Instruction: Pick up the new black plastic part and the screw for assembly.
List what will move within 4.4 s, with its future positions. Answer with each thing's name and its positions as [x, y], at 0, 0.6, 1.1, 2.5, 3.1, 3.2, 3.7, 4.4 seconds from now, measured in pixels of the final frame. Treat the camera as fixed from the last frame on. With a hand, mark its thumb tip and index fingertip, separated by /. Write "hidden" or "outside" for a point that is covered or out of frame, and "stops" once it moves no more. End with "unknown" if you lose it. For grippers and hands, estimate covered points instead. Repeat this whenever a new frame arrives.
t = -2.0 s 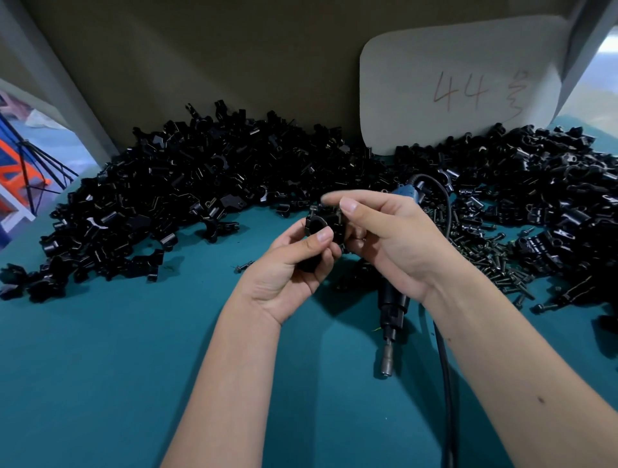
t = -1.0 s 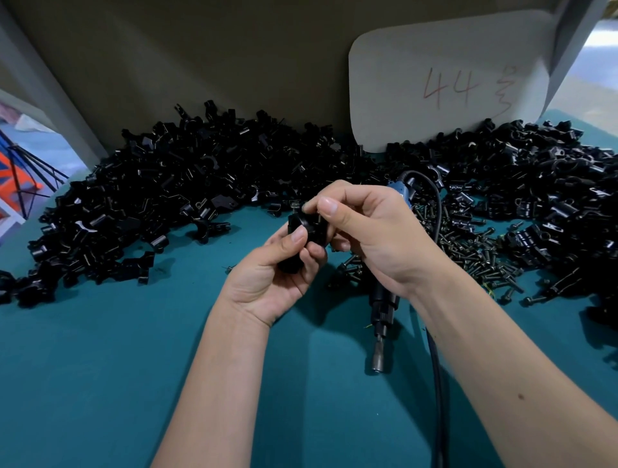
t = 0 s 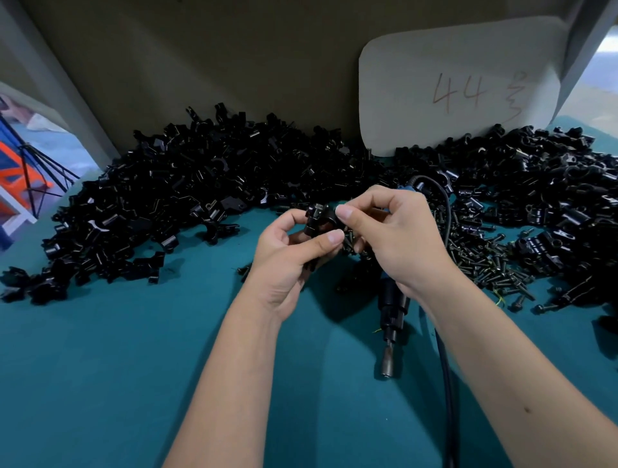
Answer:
black clamp assembly with screws: [323, 228] [318, 245] [319, 250] [323, 248] [322, 246] [321, 246] [330, 234] [331, 232]
left hand: [341, 240]/[326, 222] [319, 223]/[328, 223] [322, 228]/[346, 231] [322, 223]/[342, 228] [320, 221]/[337, 228] [320, 221]/[339, 224] [320, 214]/[338, 218] [327, 226]/[326, 208]
right hand: [340, 210]/[343, 220] [339, 220]/[326, 204] [332, 218]/[323, 224] [332, 200]/[331, 226] [329, 210]/[330, 225] [328, 215]/[320, 225] [343, 202]/[343, 222] [341, 211]/[337, 212]

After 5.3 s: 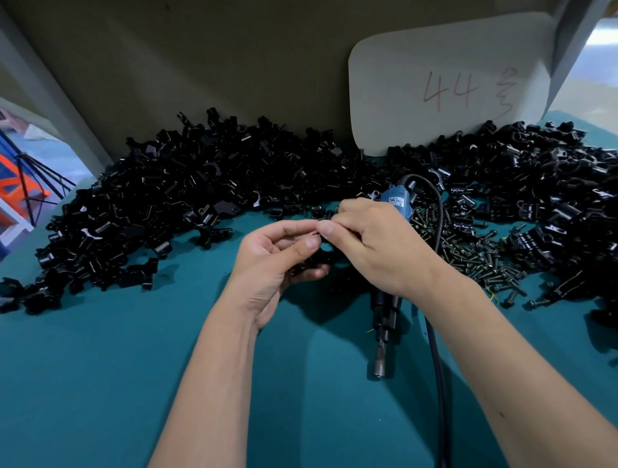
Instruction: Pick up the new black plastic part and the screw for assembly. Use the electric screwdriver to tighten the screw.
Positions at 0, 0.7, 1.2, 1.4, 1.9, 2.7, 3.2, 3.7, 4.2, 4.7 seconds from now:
blue electric screwdriver: [387, 272] [387, 272] [387, 272] [387, 272] [387, 272] [387, 272] [387, 272] [387, 272] [402, 231] [425, 205]
black clamp assembly with screws: [321, 249] [326, 236] [317, 228] [321, 230] [331, 234] [324, 234] [324, 232] [313, 227] [299, 245] [307, 248]
left hand: [318, 241]/[322, 228] [324, 244]/[320, 228] [330, 238]/[316, 213] [333, 236]/[320, 217] [330, 238]/[323, 225] [326, 239]/[321, 231] [332, 241]/[323, 234] [309, 225]/[311, 225] [295, 205]/[302, 229] [307, 224]/[301, 243]
right hand: [321, 221]/[345, 250] [329, 221]/[334, 226] [333, 215]/[335, 219] [333, 213]/[343, 224] [333, 209]/[348, 229] [334, 222]/[337, 233] [337, 206]/[349, 244] [355, 206]/[394, 206] [373, 199]/[397, 205] [407, 162]/[412, 170]

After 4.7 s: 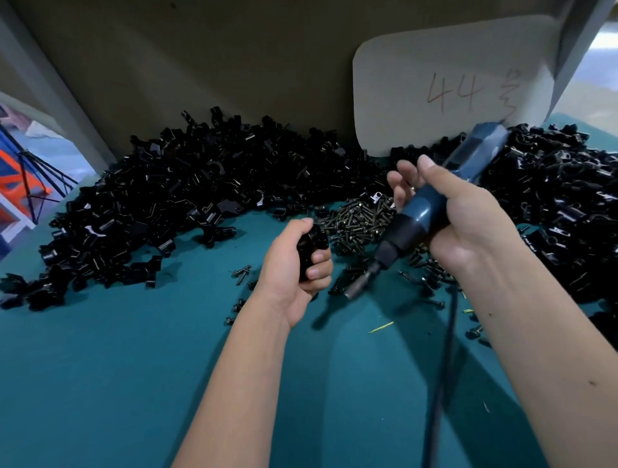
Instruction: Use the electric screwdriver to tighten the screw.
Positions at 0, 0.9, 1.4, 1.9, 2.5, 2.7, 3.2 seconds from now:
blue electric screwdriver: [430, 206] [482, 188] [481, 186] [481, 185] [475, 181] stops
black clamp assembly with screws: [311, 248] [333, 273] [336, 274] [339, 278] [334, 279] stops
left hand: [312, 224]/[305, 242] [341, 259]/[328, 266] [340, 261]/[329, 265] [340, 263]/[331, 267] stops
right hand: [412, 163]/[417, 171] [490, 130]/[484, 153] unknown

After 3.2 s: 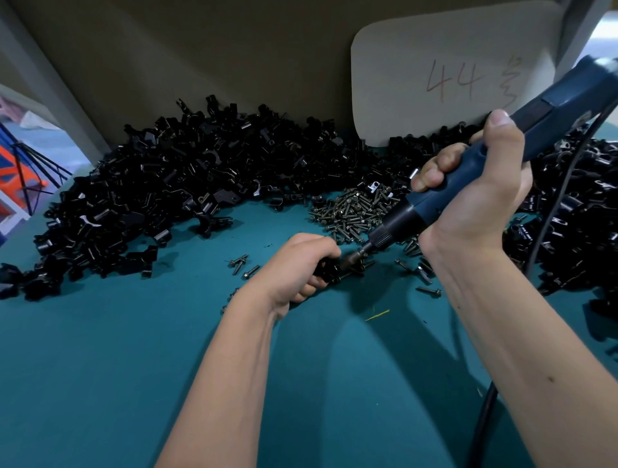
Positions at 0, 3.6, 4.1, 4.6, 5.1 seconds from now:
blue electric screwdriver: [471, 168] hidden hidden [471, 206] [467, 209]
black clamp assembly with screws: [328, 268] [330, 251] stops

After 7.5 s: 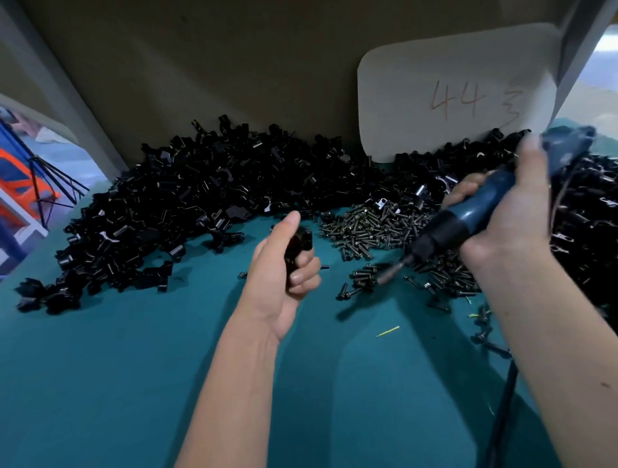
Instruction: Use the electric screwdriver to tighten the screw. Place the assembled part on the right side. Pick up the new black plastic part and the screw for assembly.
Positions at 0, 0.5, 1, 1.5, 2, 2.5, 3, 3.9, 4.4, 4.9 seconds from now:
blue electric screwdriver: [483, 203] [387, 238] [394, 281] stops
black clamp assembly with screws: [297, 250] [319, 246] [369, 219] outside hidden hidden hidden hidden hidden hidden
black flat-sided clamp bracket: hidden hidden hidden hidden hidden hidden hidden hidden [296, 237] [324, 238]
black curved clamp piece: hidden hidden hidden hidden hidden hidden hidden [324, 227] [358, 217] [359, 226]
left hand: [296, 216]/[293, 245] [314, 233]/[317, 241] [376, 233]/[366, 223] outside [517, 249]/[539, 251] [464, 239]/[483, 240] [456, 222]/[479, 220] [295, 232]/[290, 215] [307, 244]/[298, 219] [322, 256]/[316, 213]
right hand: [515, 137]/[488, 171] [367, 224]/[399, 200] [382, 183]/[388, 220] outside [572, 195]/[575, 206] [470, 214]/[448, 196] [481, 188]/[504, 209] [308, 239]/[304, 233] [344, 229]/[348, 212] [356, 243]/[350, 210]

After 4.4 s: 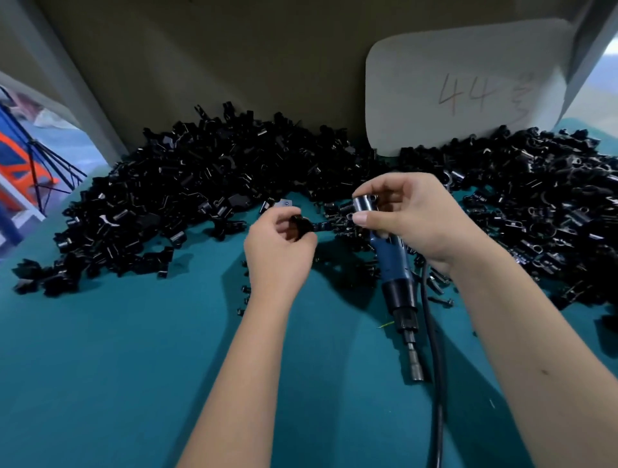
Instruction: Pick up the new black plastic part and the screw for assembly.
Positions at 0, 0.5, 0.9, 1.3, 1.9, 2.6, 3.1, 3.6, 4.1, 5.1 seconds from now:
black flat-sided clamp bracket: [299, 227] [329, 227] [314, 216] [325, 228] [320, 223] [344, 230] [336, 232] [329, 231] [330, 228] [328, 234]
black curved clamp piece: [364, 207] [366, 215] [365, 201] [372, 189] [366, 205] [354, 212] [345, 214] [339, 220] [342, 210] [342, 221]
left hand: [310, 234]/[302, 208] [326, 246]/[322, 202] [306, 219]/[319, 201] [322, 228]/[337, 194] [326, 227]/[323, 204] [353, 237]/[345, 217] [344, 232]/[340, 217] [337, 230]/[336, 220] [335, 231]/[329, 215] [332, 227]/[332, 215]
right hand: [349, 219]/[354, 202] [361, 233]/[356, 200] [368, 215]/[363, 183] [373, 201]/[361, 165] [369, 213]/[363, 172] [350, 219]/[343, 197] [342, 214]/[351, 221] [348, 229]/[342, 226] [346, 215]/[347, 214] [342, 239]/[342, 229]

